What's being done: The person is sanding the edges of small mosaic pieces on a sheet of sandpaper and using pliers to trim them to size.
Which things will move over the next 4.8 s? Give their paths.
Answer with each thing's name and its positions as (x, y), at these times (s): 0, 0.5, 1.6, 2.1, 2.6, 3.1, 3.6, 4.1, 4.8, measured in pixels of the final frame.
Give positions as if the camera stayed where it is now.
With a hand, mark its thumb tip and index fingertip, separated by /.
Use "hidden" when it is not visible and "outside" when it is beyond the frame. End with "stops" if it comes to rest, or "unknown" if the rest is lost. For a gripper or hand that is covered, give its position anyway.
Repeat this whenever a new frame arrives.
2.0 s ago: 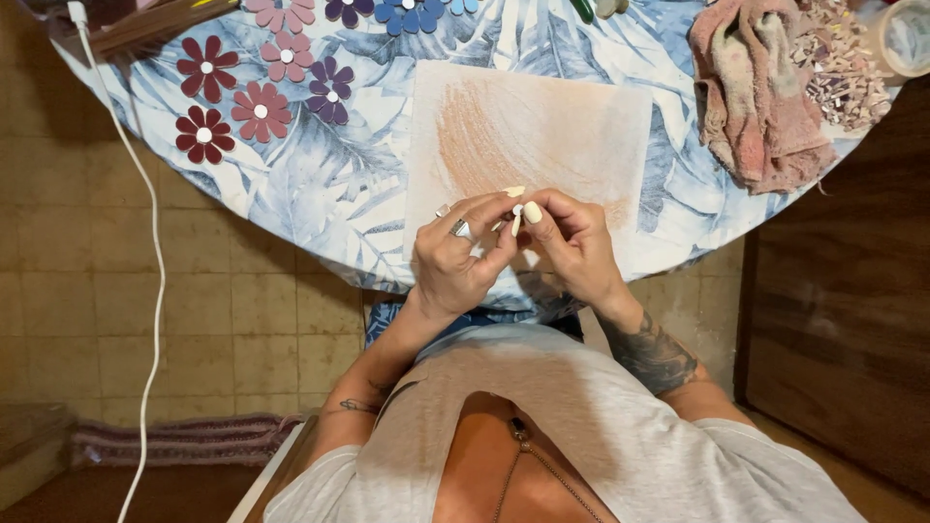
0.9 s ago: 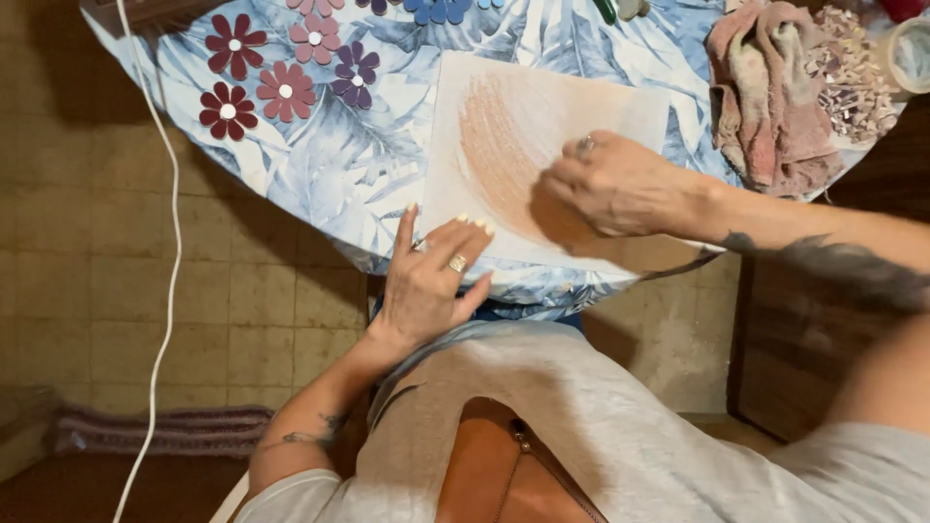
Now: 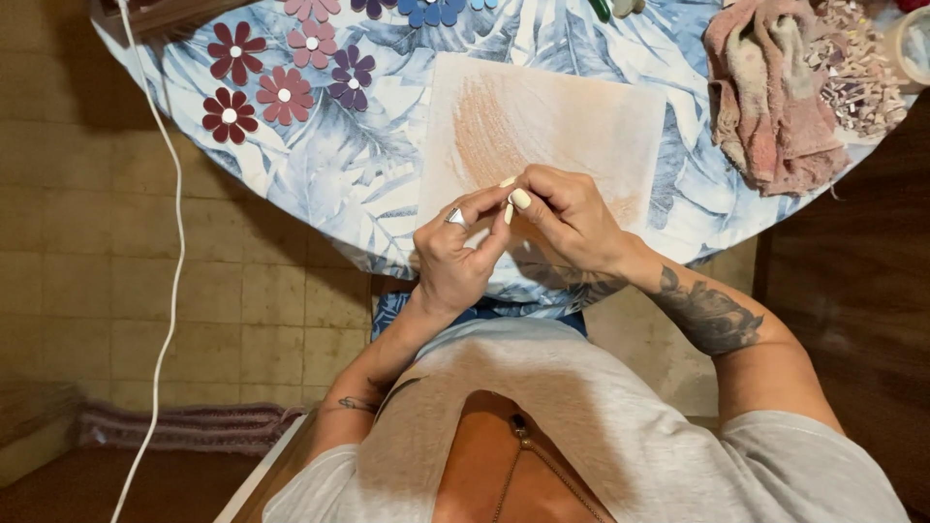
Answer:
small round white mosaic piece: (510, 199) hidden hidden hidden hidden (502, 148) (500, 141) (491, 150) (498, 162)
left hand: (507, 210)/(510, 186) (479, 263)/(472, 233) (486, 267)/(471, 229) (491, 279)/(472, 231) (486, 239)/(479, 195) (495, 170)/(496, 139) (487, 164)/(491, 132) (488, 163)/(486, 129) (499, 171)/(492, 147)
right hand: (513, 193)/(516, 211) (441, 167)/(459, 167) (503, 194)/(506, 210) (433, 179)/(445, 172) (529, 192)/(540, 187) (504, 138)/(498, 160) (510, 130)/(501, 157) (503, 140)/(495, 177) (509, 156)/(492, 179)

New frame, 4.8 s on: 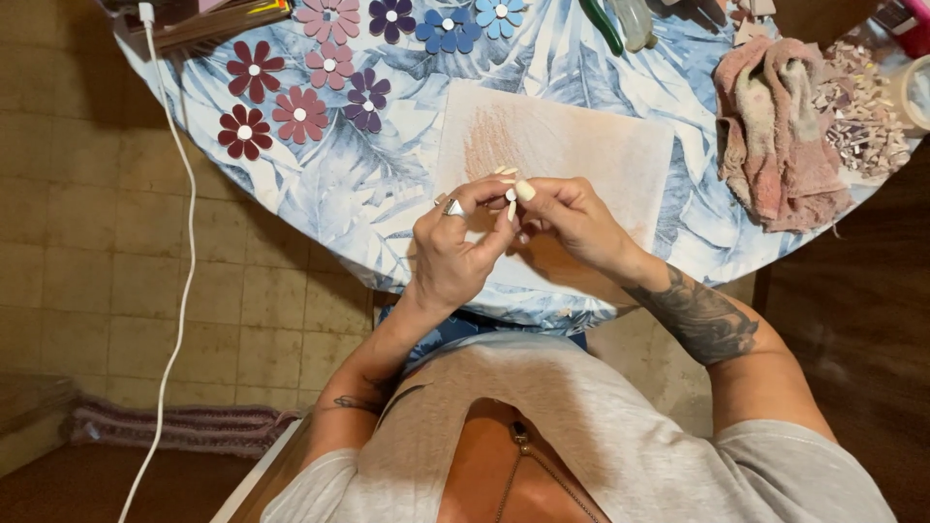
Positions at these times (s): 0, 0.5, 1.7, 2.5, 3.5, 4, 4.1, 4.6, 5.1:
small round white mosaic piece: (510, 195) (510, 200) (515, 174) (584, 92) hidden hidden hidden hidden hidden
clear plastic cup of tile pieces: hidden hidden hidden hidden hidden hidden hidden outside (530, 176)
left hand: (511, 205)/(506, 183) (507, 209)/(510, 187) (496, 182)/(489, 153) (468, 171)/(482, 166) (461, 172)/(477, 156) (462, 184)/(467, 153) (461, 183)/(466, 150) (423, 178)/(415, 143) (432, 171)/(424, 141)
right hand: (521, 188)/(503, 209) (516, 191)/(500, 208) (525, 177)/(512, 163) (585, 100)/(584, 78) outside unknown

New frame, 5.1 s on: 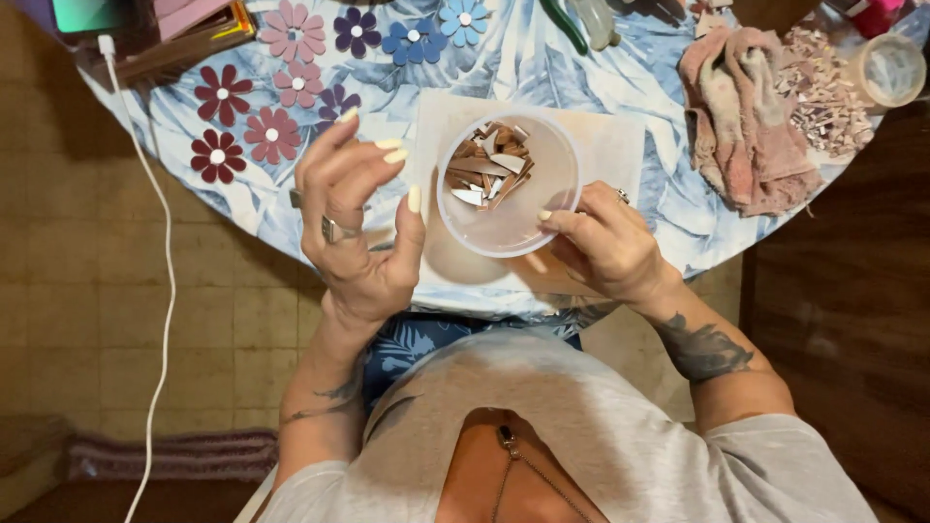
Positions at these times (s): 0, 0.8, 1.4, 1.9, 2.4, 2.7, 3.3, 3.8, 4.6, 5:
clear plastic cup of tile pieces: (509, 185) (506, 202) (521, 213) (528, 231) (526, 230) (527, 235) (526, 230) (524, 222) (494, 183) (487, 176)
white petal-shaped tile piece: hidden hidden hidden hidden (516, 213) (522, 212) (534, 209) (544, 206) (572, 214) (586, 210)
left hand: (408, 189)/(397, 161) (493, 246)/(452, 151) (519, 274)/(481, 176) (521, 290)/(498, 200) (517, 292)/(495, 202) (522, 295)/(502, 209) (525, 293)/(501, 203) (518, 280)/(491, 192) (482, 247)/(449, 203) (462, 225)/(448, 216)
right hand: (543, 224)/(541, 218) (574, 222)/(555, 193) (507, 225)/(488, 220) (531, 279)/(519, 257) (541, 290)/(524, 271) (525, 287)/(516, 233) (523, 226)/(518, 218) (549, 212)/(594, 164) (579, 217)/(586, 211) (600, 208)/(604, 183)

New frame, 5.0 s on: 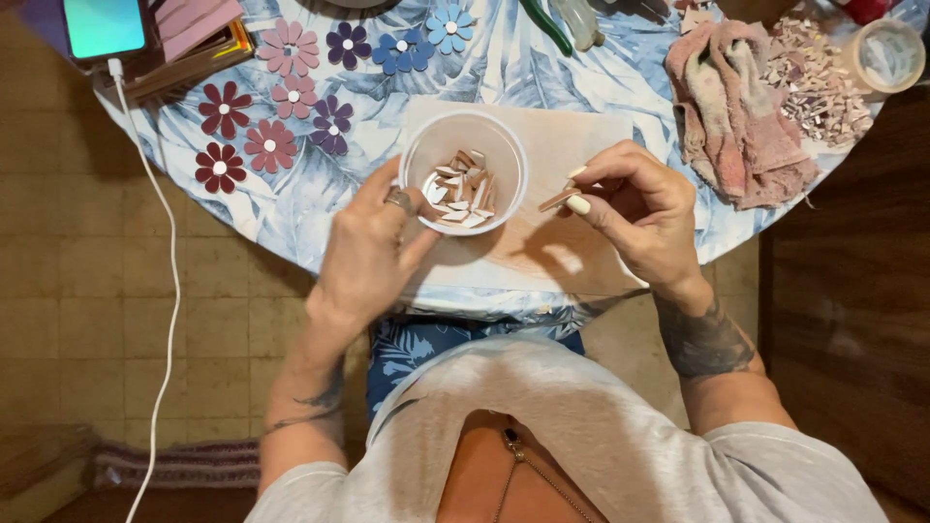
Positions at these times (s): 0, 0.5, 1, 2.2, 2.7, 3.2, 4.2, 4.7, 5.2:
white petal-shaped tile piece: (557, 200) (560, 202) (530, 209) hidden hidden (480, 155) outside outside outside
green-handled pliers: (548, 23) (548, 23) (548, 23) outside hidden hidden (705, 59) (718, 62) (722, 62)
left hand: (442, 222)/(428, 213) outside outside (488, 200)/(498, 212) (476, 203)/(488, 211) (464, 159)/(481, 163) outside/(622, 10) outside/(659, 11) outside/(665, 18)
right hand: (572, 198)/(575, 174) (570, 196)/(574, 186) (538, 223)/(542, 194) outside unknown

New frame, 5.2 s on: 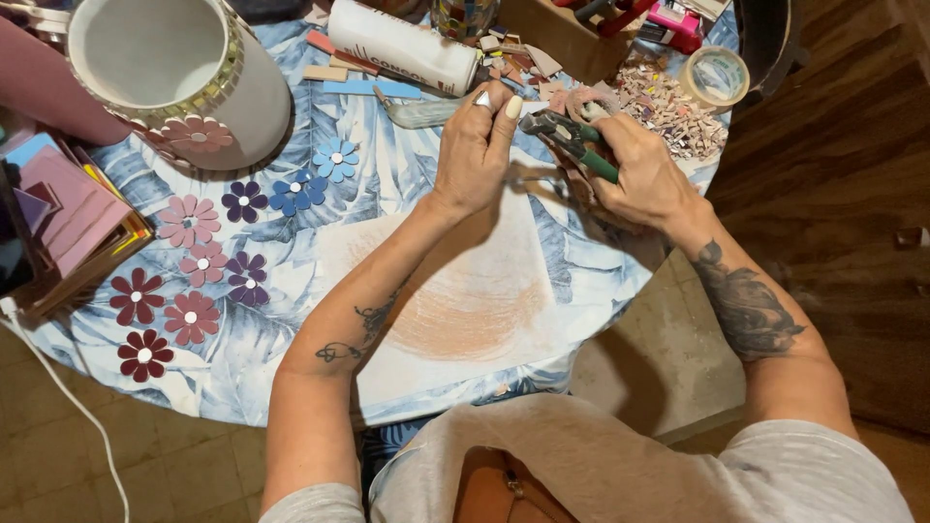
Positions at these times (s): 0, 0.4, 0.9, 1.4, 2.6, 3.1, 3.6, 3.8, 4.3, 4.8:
white petal-shaped tile piece: (533, 108) (540, 106) (549, 106) (549, 105) (541, 106) (533, 124) (531, 135) stops
green-handled pliers: (573, 141) (582, 138) (589, 138) (590, 134) (584, 134) (583, 152) stops
left hand: (513, 101)/(505, 129) (518, 103)/(502, 138) (531, 105)/(521, 130) (530, 105)/(520, 130) (523, 106)/(519, 125) (521, 123)/(522, 140) (521, 129)/(515, 146) (520, 133)/(516, 148) (523, 132)/(526, 148) (524, 131)/(526, 148)
right hand: (597, 162)/(592, 144) (607, 165)/(597, 144) (614, 166)/(602, 137) (610, 166)/(606, 140) (594, 156)/(605, 155) (600, 179)/(594, 146) (601, 183)/(594, 147) (596, 181)/(594, 158) stops

